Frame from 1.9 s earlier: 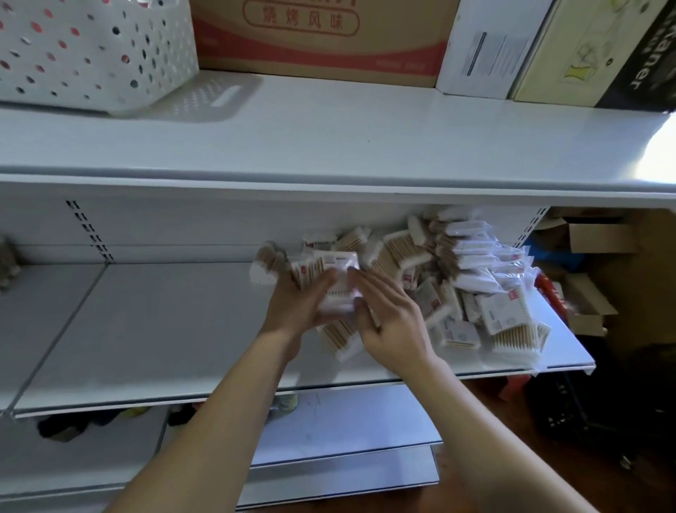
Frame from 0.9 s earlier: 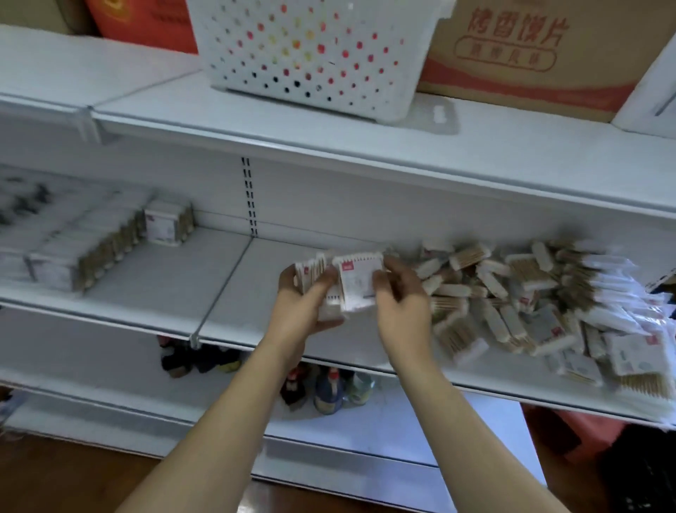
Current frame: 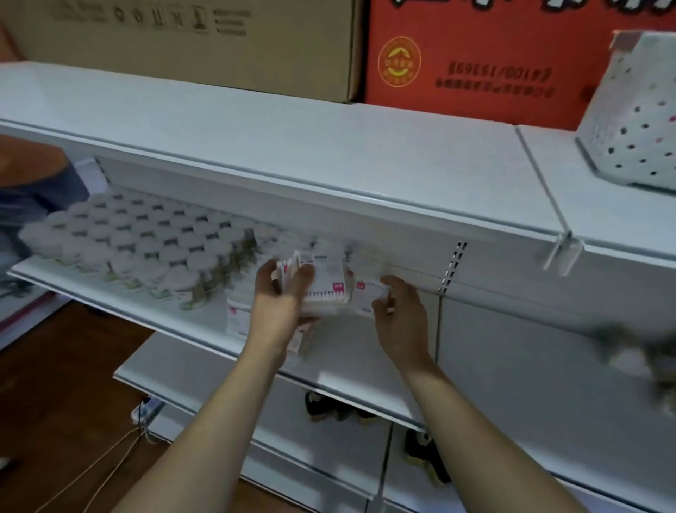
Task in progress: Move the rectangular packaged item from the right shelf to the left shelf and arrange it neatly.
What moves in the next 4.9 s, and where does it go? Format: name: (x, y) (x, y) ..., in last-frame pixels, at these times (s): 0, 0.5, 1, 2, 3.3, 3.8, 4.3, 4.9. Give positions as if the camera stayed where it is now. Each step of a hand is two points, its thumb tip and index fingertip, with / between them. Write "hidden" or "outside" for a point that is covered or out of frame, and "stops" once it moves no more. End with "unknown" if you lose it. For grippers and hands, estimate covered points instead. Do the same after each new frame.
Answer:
stack of cotton swab packets: (315, 279) (310, 262) (299, 261) (300, 268) (307, 259) (311, 268) (351, 304) (342, 315)
white cotton swab packet: hidden hidden (338, 270) (358, 298) hidden hidden hidden hidden
white cotton swab packet: hidden hidden hidden hidden (363, 306) (346, 308) hidden hidden
left hand: (306, 266)/(281, 257) (305, 248)/(290, 239) (320, 252)/(310, 238) (294, 250)/(302, 248) (299, 254)/(307, 247) (306, 257)/(309, 250) (319, 280)/(322, 258) (308, 339)/(323, 282)
right hand: (379, 300)/(380, 279) (366, 298)/(371, 277) (339, 281)/(345, 279) (375, 298)/(374, 281) (370, 313)/(383, 283) (353, 307)/(368, 284) (369, 300)/(370, 282) (353, 322)/(361, 301)

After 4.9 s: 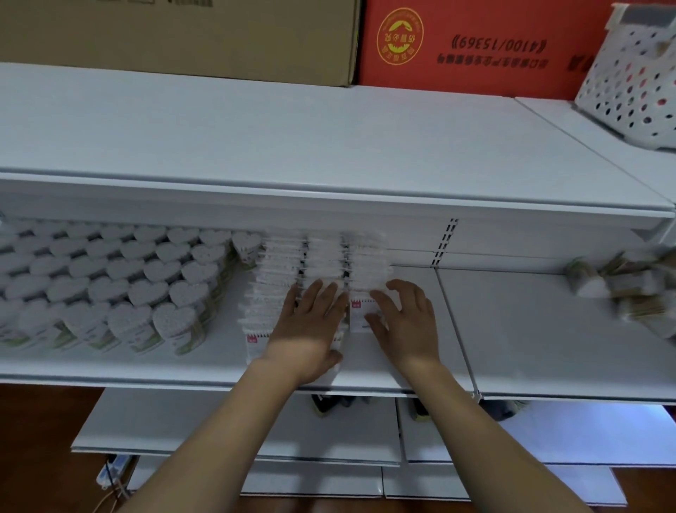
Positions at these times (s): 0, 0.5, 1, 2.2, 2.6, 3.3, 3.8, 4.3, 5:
heart-shaped cotton swab tub: hidden hidden hidden outside (660, 337) (637, 332) (486, 369) (262, 347) (156, 268)
heart-shaped cotton swab tub: hidden hidden hidden outside (674, 327) outside (544, 361) (328, 298) (230, 253)
left hand: (343, 347)/(343, 285) (386, 318)/(369, 270) (590, 332)/(565, 288) outside (664, 318)/(641, 317) (641, 328)/(618, 321) (503, 366)/(478, 354) (277, 344)/(248, 338) (153, 273)/(145, 252)
right hand: (374, 316)/(379, 293) (407, 319)/(419, 296) (618, 346)/(621, 331) outside outside outside (575, 376)/(556, 353) (331, 311)/(351, 289) (223, 252)/(232, 240)

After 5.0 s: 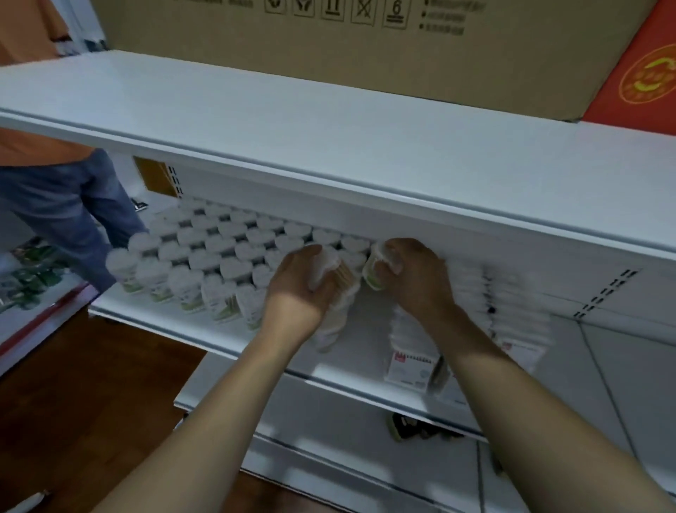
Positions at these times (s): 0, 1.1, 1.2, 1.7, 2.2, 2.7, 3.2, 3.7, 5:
heart-shaped cotton swab tub: (331, 270) (342, 263) (343, 262) (371, 266) (380, 264) (373, 284) (371, 286) (370, 290) hidden
left hand: (333, 275)/(318, 252) (342, 266)/(335, 237) (345, 262)/(336, 237) (348, 233)/(361, 239) (375, 278)/(369, 250) (341, 295)/(349, 278) (341, 295)/(346, 280) (340, 294)/(347, 278) outside
right hand: (380, 264)/(387, 253) (374, 288)/(383, 276) (379, 272)/(384, 270) (367, 276)/(379, 239) (378, 266)/(389, 238) (367, 290)/(377, 270) (372, 310)/(383, 294) (380, 312)/(380, 294) outside

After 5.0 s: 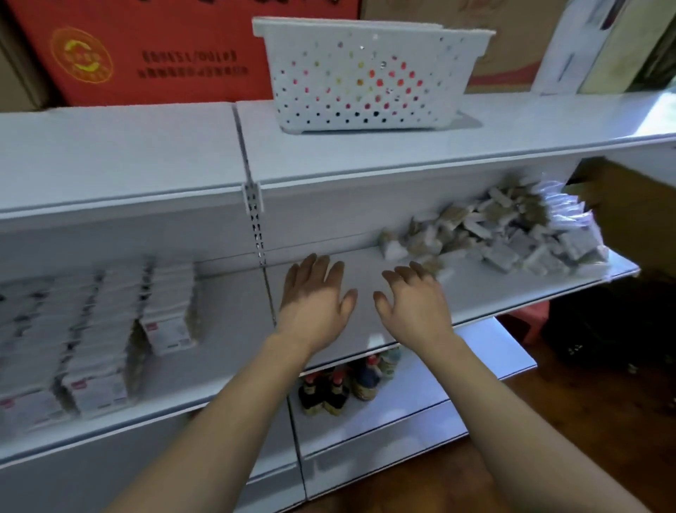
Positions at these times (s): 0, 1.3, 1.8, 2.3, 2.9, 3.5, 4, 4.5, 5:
heart-shaped cotton swab tub: (393, 246) (402, 241) (402, 236) (353, 270) (154, 334) outside outside outside outside
heart-shaped cotton swab tub: hidden (460, 233) (466, 219) (407, 249) (185, 332) outside outside outside outside
left hand: (352, 288)/(336, 263) (398, 239)/(386, 249) (391, 231)/(384, 239) (349, 261)/(339, 260) (172, 327)/(158, 323) outside outside outside outside
right hand: (380, 295)/(390, 280) (445, 255)/(437, 243) (434, 228)/(429, 226) (373, 269)/(364, 245) (210, 317)/(218, 299) (8, 310)/(23, 283) outside outside outside

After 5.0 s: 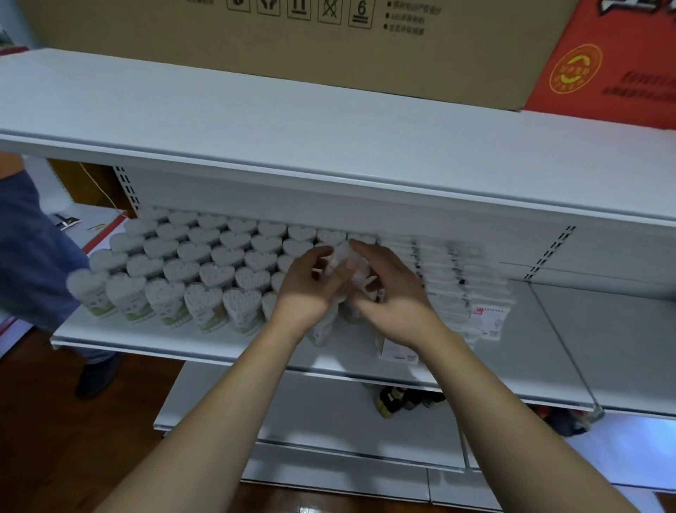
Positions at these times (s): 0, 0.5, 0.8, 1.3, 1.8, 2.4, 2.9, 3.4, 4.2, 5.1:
heart-shaped cotton swab tub: (345, 269) (364, 275) (361, 312) (354, 317) (361, 318) hidden hidden hidden hidden hidden
left hand: (348, 256)/(341, 254) (340, 277)/(345, 267) (321, 313)/(320, 309) (319, 317)/(315, 317) (338, 313)/(337, 301) (608, 347)/(571, 303) outside outside outside outside
right hand: (350, 284)/(351, 245) (367, 283)/(374, 262) (364, 323)/(372, 303) (358, 339)/(363, 317) (365, 335)/(370, 307) (625, 374)/(634, 341) outside outside outside outside

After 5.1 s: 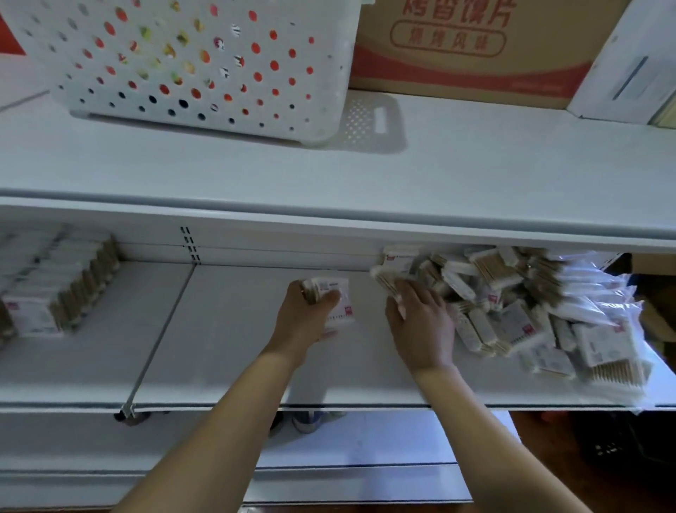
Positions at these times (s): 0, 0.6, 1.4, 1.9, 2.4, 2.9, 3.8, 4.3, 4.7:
stack of cotton swab packets: (330, 300) (356, 306) (254, 325) (28, 368) outside outside outside outside outside
white cotton swab packet: hidden (410, 314) (314, 313) (91, 357) (24, 333) (31, 327) hidden hidden hidden
white cotton swab packet: hidden hidden hidden hidden hidden hidden outside outside (1, 347)
left hand: (341, 291)/(327, 288) (372, 294)/(341, 282) (266, 310)/(237, 297) (34, 350)/(22, 334) outside outside outside outside outside
right hand: (395, 300)/(397, 286) (410, 328)/(419, 303) (333, 295)/(327, 303) (98, 354)/(91, 337) (36, 331)/(45, 305) (34, 328)/(56, 303) outside outside (19, 337)/(20, 311)

